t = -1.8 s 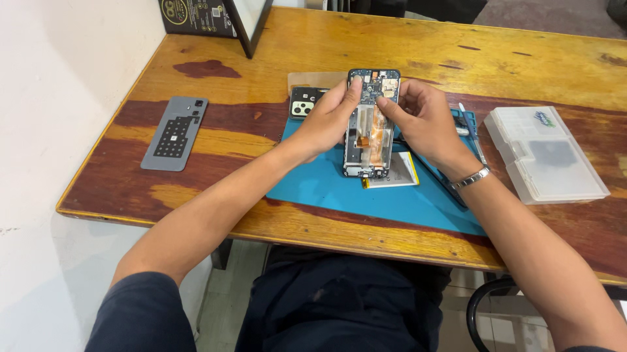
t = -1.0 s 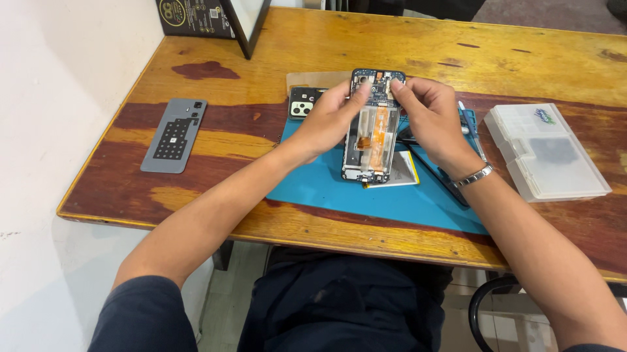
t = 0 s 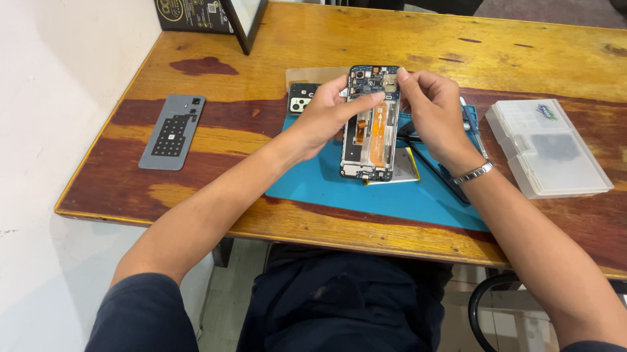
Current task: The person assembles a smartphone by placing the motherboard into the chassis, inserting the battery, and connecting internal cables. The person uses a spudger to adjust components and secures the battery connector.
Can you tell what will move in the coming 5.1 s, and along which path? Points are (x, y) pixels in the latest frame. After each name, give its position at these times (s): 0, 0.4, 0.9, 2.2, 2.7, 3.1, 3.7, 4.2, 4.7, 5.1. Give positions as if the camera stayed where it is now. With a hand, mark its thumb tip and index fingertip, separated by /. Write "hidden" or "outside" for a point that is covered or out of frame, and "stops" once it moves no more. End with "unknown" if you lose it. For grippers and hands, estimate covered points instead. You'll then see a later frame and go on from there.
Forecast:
open smartphone chassis with motherboard: (370, 123) (362, 107) (364, 101) (360, 100) (363, 101) (365, 104) (366, 103) (377, 106) (381, 113) (381, 112)
left hand: (378, 97)/(380, 88) (353, 75)/(358, 80) (349, 87)/(352, 76) (354, 85)/(351, 74) (355, 86)/(357, 69) (357, 91)/(359, 74) (359, 91)/(366, 72) (371, 97)/(377, 70) (373, 108)/(381, 76) (373, 106)/(379, 74)
right hand: (400, 72)/(397, 98) (384, 91)/(395, 86) (365, 120)/(372, 103) (372, 111)/(374, 90) (371, 110)/(373, 91) (366, 115)/(365, 88) (364, 115)/(365, 84) (399, 77)/(417, 50) (383, 94)/(389, 72) (382, 96)/(386, 73)

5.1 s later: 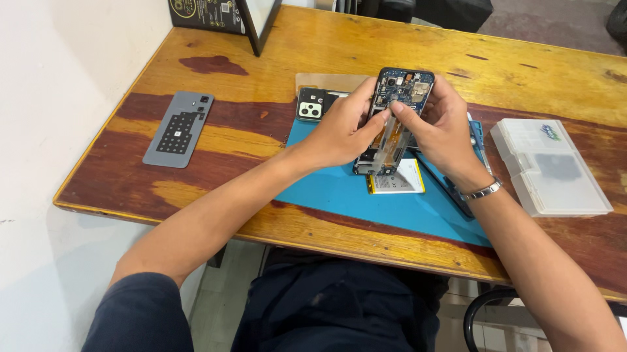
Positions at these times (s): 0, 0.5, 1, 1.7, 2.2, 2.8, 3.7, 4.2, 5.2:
open smartphone chassis with motherboard: (393, 122) (393, 123) (396, 123) (391, 129) (389, 130) (382, 113) (377, 101) (345, 75) (373, 97)
white phone battery with yellow edges: (396, 177) (396, 177) (396, 177) (396, 177) (396, 177) (396, 177) (396, 177) (395, 177) (410, 106)
left hand: (386, 115)/(394, 84) (386, 108)/(395, 83) (387, 103)/(395, 85) (384, 103)/(392, 100) (382, 94)/(393, 91) (374, 88)/(377, 84) (370, 107)/(363, 64) (340, 80)/(328, 47) (364, 94)/(361, 67)
right hand: (395, 106)/(400, 84) (396, 104)/(402, 83) (396, 101)/(406, 80) (393, 104)/(395, 91) (404, 93)/(399, 84) (374, 120)/(401, 77) (372, 133)/(410, 72) (386, 195)/(384, 160) (412, 95)/(424, 68)

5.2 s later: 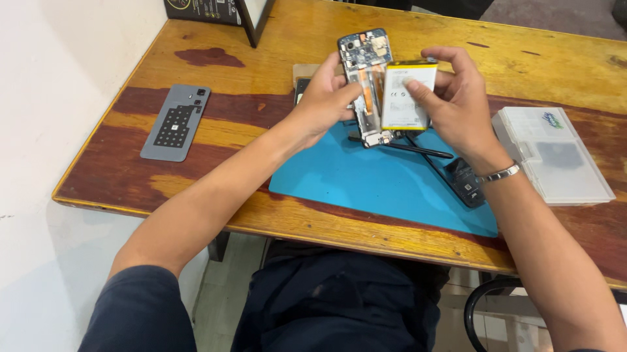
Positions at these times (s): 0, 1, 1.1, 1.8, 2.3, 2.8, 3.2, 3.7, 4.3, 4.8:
open smartphone chassis with motherboard: (372, 88) (386, 99) (385, 99) (375, 99) (370, 104) (368, 109) (367, 104) (362, 99) (372, 108) (375, 114)
white phone battery with yellow edges: (409, 95) (388, 112) (389, 113) (377, 111) (374, 111) (371, 116) (368, 114) (361, 111) (368, 123) (368, 130)
left hand: (363, 85)/(360, 57) (376, 101)/(376, 66) (377, 96)/(377, 66) (376, 80)/(374, 67) (368, 70)/(373, 62) (378, 85)/(375, 67) (377, 83)/(375, 66) (371, 77)/(368, 63) (387, 97)/(379, 64) (388, 115)/(379, 66)
right hand: (412, 85)/(424, 58) (382, 100)/(413, 85) (385, 95)/(413, 87) (411, 134)/(397, 87) (403, 151)/(390, 124) (401, 151)/(395, 131) (398, 145)/(393, 127) (402, 125)/(401, 109) (396, 100)/(402, 100) (398, 102)/(403, 113)

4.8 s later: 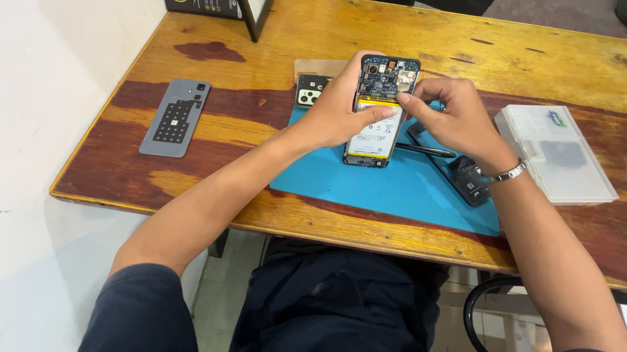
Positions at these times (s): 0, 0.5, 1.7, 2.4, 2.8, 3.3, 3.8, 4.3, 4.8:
left hand: (392, 113)/(384, 63) (395, 112)/(385, 67) (395, 103)/(387, 74) (395, 107)/(389, 72) (395, 108)/(388, 72) (397, 114)/(388, 71) (399, 113)/(389, 71) (399, 114)/(388, 74) (396, 100)/(392, 74)
right hand: (403, 100)/(408, 111) (403, 104)/(407, 114) (405, 107)/(408, 117) (405, 104)/(408, 118) (405, 105)/(407, 117) (404, 102)/(408, 118) (403, 101)/(405, 114) (403, 100)/(407, 116) (417, 85)/(408, 113)

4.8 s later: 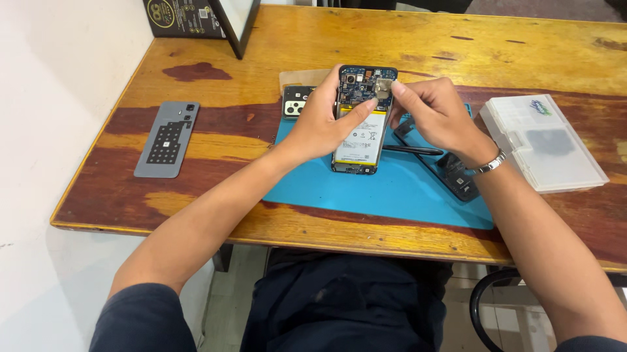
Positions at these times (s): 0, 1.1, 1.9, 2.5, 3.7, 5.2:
left hand: (374, 103)/(368, 79) (381, 123)/(362, 80) (375, 119)/(359, 81) (372, 109)/(362, 81) (376, 112)/(364, 83) (378, 110)/(366, 83)
right hand: (394, 87)/(390, 115) (393, 130)/(386, 129) (383, 134)/(381, 142) (385, 126)/(381, 136) (390, 114)/(387, 126) (388, 104)/(387, 122)

